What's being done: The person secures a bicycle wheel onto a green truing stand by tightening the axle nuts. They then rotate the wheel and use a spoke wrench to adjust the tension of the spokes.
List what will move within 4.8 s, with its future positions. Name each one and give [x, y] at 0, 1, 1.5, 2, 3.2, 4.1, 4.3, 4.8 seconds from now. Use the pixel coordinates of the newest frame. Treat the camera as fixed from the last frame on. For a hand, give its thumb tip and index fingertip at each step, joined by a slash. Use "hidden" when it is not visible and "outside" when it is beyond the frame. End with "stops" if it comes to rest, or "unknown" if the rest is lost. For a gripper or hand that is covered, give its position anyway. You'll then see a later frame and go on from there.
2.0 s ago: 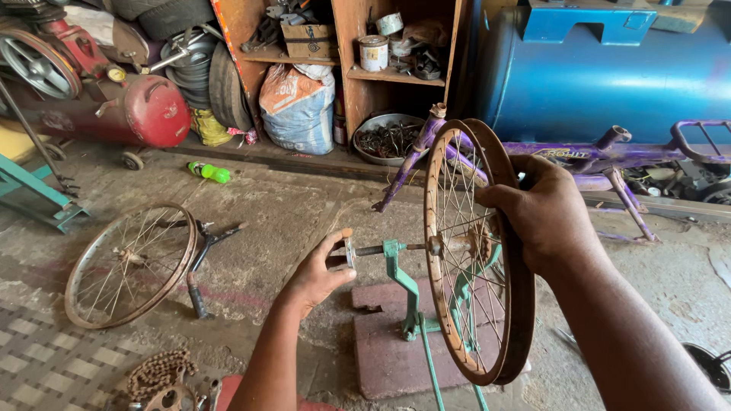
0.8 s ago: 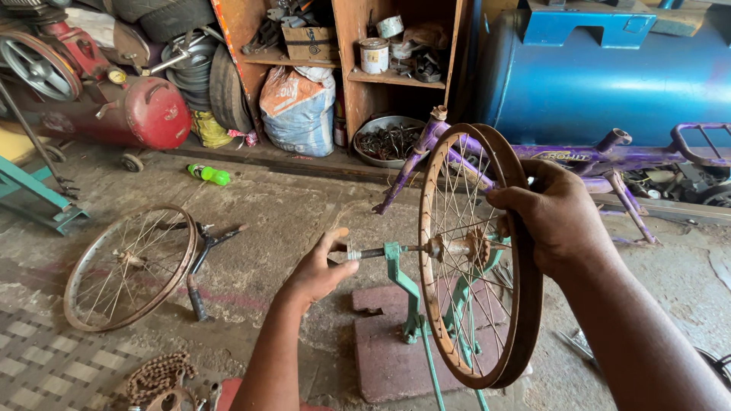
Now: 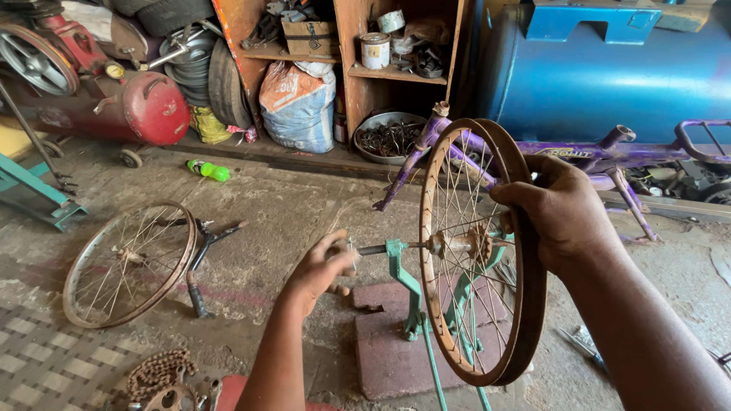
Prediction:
rusty bicycle wheel with sprocket: [477, 249] [479, 250] [479, 249] [481, 250] [433, 261] [410, 253] [408, 243] [423, 244]
threaded clamp screw with metal knob: [349, 253] [352, 255] [351, 252] hidden [379, 206] stops
threaded clamp screw with metal knob: hidden hidden hidden hidden [536, 223] [549, 269] [557, 256] [554, 259]
left hand: [354, 256]/[343, 237] [356, 239]/[357, 240] [352, 248]/[342, 245] [451, 291]/[435, 211] [439, 269]/[429, 231] [409, 230]/[405, 228] [415, 255]/[415, 207] [423, 265]/[420, 238]
right hand: [496, 192]/[503, 169] [500, 189]/[504, 167] [497, 188]/[500, 166] [484, 192]/[492, 169] [544, 207]/[530, 215] [576, 246]/[565, 227] [555, 233]/[545, 223] [518, 180]/[506, 177]

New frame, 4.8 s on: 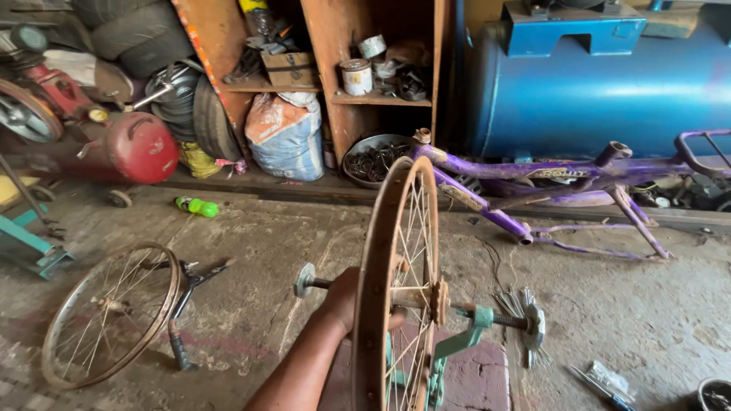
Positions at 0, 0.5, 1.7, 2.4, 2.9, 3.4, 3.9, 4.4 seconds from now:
rusty bicycle wheel with sprocket: [397, 295] [399, 297] [381, 294] stops
left hand: [397, 320]/[394, 287] [397, 318]/[388, 299] [386, 284]/[386, 271] [386, 281]/[385, 270] [384, 279]/[384, 268] stops
right hand: [484, 238]/[473, 230] [559, 273]/[541, 267] [536, 301]/[512, 326] [533, 305]/[527, 306] [536, 325]/[530, 305] [542, 311]/[540, 313] [529, 323]/[526, 305] [539, 313]/[530, 309]

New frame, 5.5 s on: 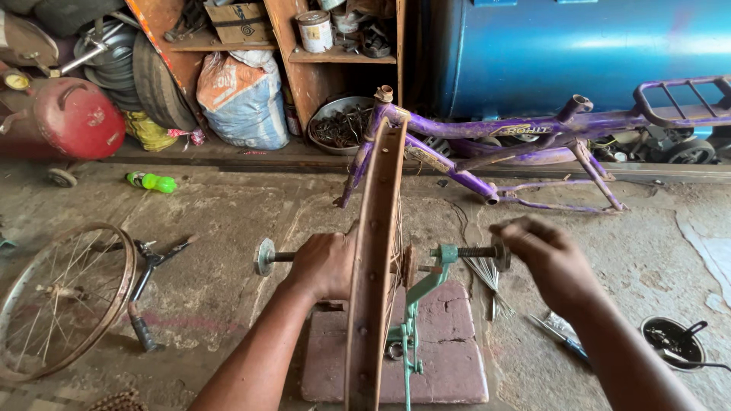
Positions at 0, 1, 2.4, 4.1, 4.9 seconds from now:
rusty bicycle wheel with sprocket: [375, 265] [392, 267] [403, 265] [441, 250] [397, 267]
threaded clamp screw with metal knob: [266, 257] [254, 258] [266, 266] [239, 255] [261, 271]
left hand: [371, 286]/[359, 234] [278, 271]/[273, 228] [272, 264]/[273, 243] [249, 255]/[255, 240] [262, 258]/[268, 250]
right hand: [504, 235]/[500, 244] [425, 271]/[426, 264] [435, 272]/[430, 260] [499, 273]/[499, 270] [427, 273]/[428, 267]

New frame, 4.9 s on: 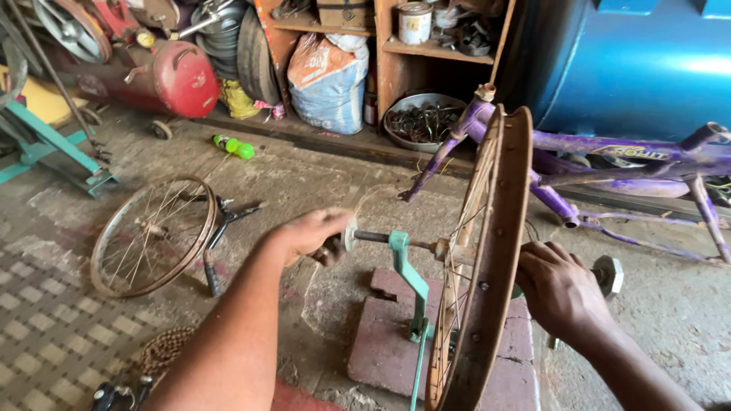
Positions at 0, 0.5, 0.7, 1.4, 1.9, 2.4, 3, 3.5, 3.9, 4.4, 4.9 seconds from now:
rusty bicycle wheel with sprocket: [482, 258] [483, 257] [488, 254] [486, 255] [485, 258] [471, 250] [444, 251] [440, 246] [439, 245] [441, 246] [454, 249]
left hand: [352, 222]/[353, 218] [352, 225]/[354, 227] [350, 222]/[351, 214] [353, 227]/[348, 225] [419, 241]/[415, 185] [448, 281]/[447, 219] [434, 255]/[420, 243] [439, 260]/[431, 235] [434, 259]/[420, 240] [436, 256]/[418, 243] [455, 272]/[442, 223]
right hand: [515, 269]/[514, 264] [517, 268]/[515, 261] [523, 270]/[517, 259] [513, 266]/[516, 256] [520, 267]/[517, 266] [506, 263]/[507, 260] [608, 251]/[595, 241] [607, 251]/[589, 246] [598, 260]/[590, 246] [607, 251]/[597, 246] [508, 260]/[509, 261]

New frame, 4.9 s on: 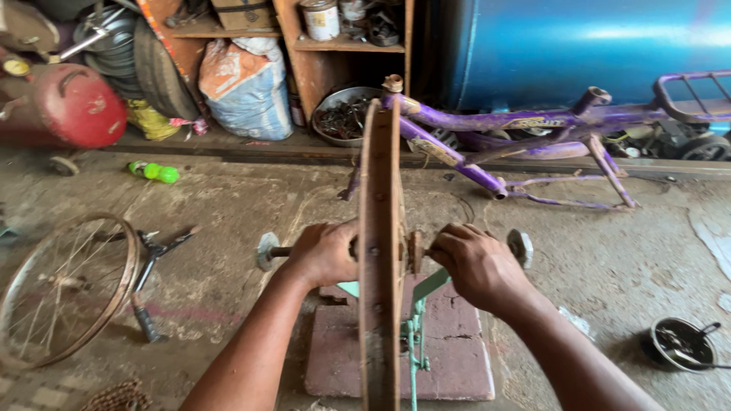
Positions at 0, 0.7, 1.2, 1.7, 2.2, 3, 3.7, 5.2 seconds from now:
rusty bicycle wheel with sprocket: [383, 251] [405, 257] [412, 256] [416, 251] [412, 253] [404, 253] [381, 249] [374, 249]
left hand: [385, 275]/[369, 226] [275, 245]/[277, 245] [276, 246]/[283, 235] [277, 253]/[275, 234] [275, 247]/[282, 240] [305, 228]/[298, 199] [380, 244]/[359, 182] [353, 214]/[353, 179]
right hand: [433, 254]/[437, 253] [451, 254]/[447, 248] [450, 253]/[452, 247] [459, 246]/[458, 238] [452, 250]/[451, 244] [446, 245]/[450, 252] [433, 247]/[437, 249] [523, 227]/[513, 239]

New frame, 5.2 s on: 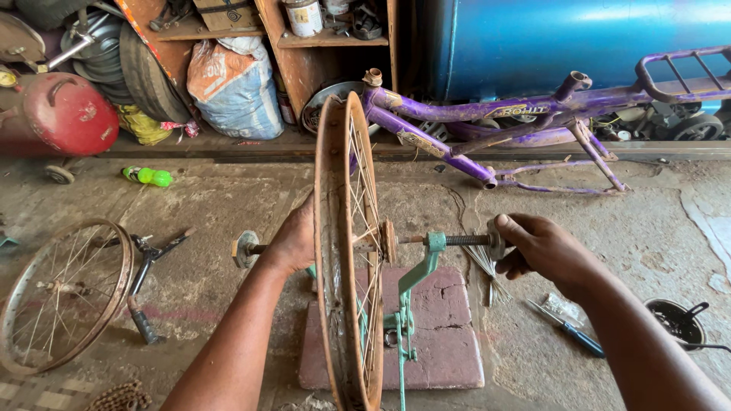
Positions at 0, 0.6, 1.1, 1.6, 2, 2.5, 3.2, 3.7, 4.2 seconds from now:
rusty bicycle wheel with sprocket: [351, 247] [351, 247] [352, 244] [371, 253] stops
threaded clamp screw with metal knob: [247, 249] [247, 249] [247, 249] [260, 259] [253, 254] [258, 254] [258, 252] [252, 252] [250, 250]
left hand: [334, 212]/[334, 177] [349, 229]/[337, 178] [352, 229]/[336, 180] [278, 215]/[269, 215] [248, 232]/[257, 225] [263, 236]/[263, 242] [258, 247]/[267, 236] [256, 229]/[264, 231] [261, 212]/[268, 216]
right hand: [501, 219]/[494, 231] [494, 227]/[493, 229] [511, 221]/[498, 223] [501, 211]/[496, 222] [505, 228]/[493, 222] [514, 220]/[506, 224] [513, 236]/[501, 223] [513, 229]/[503, 216] [497, 222]/[485, 219]

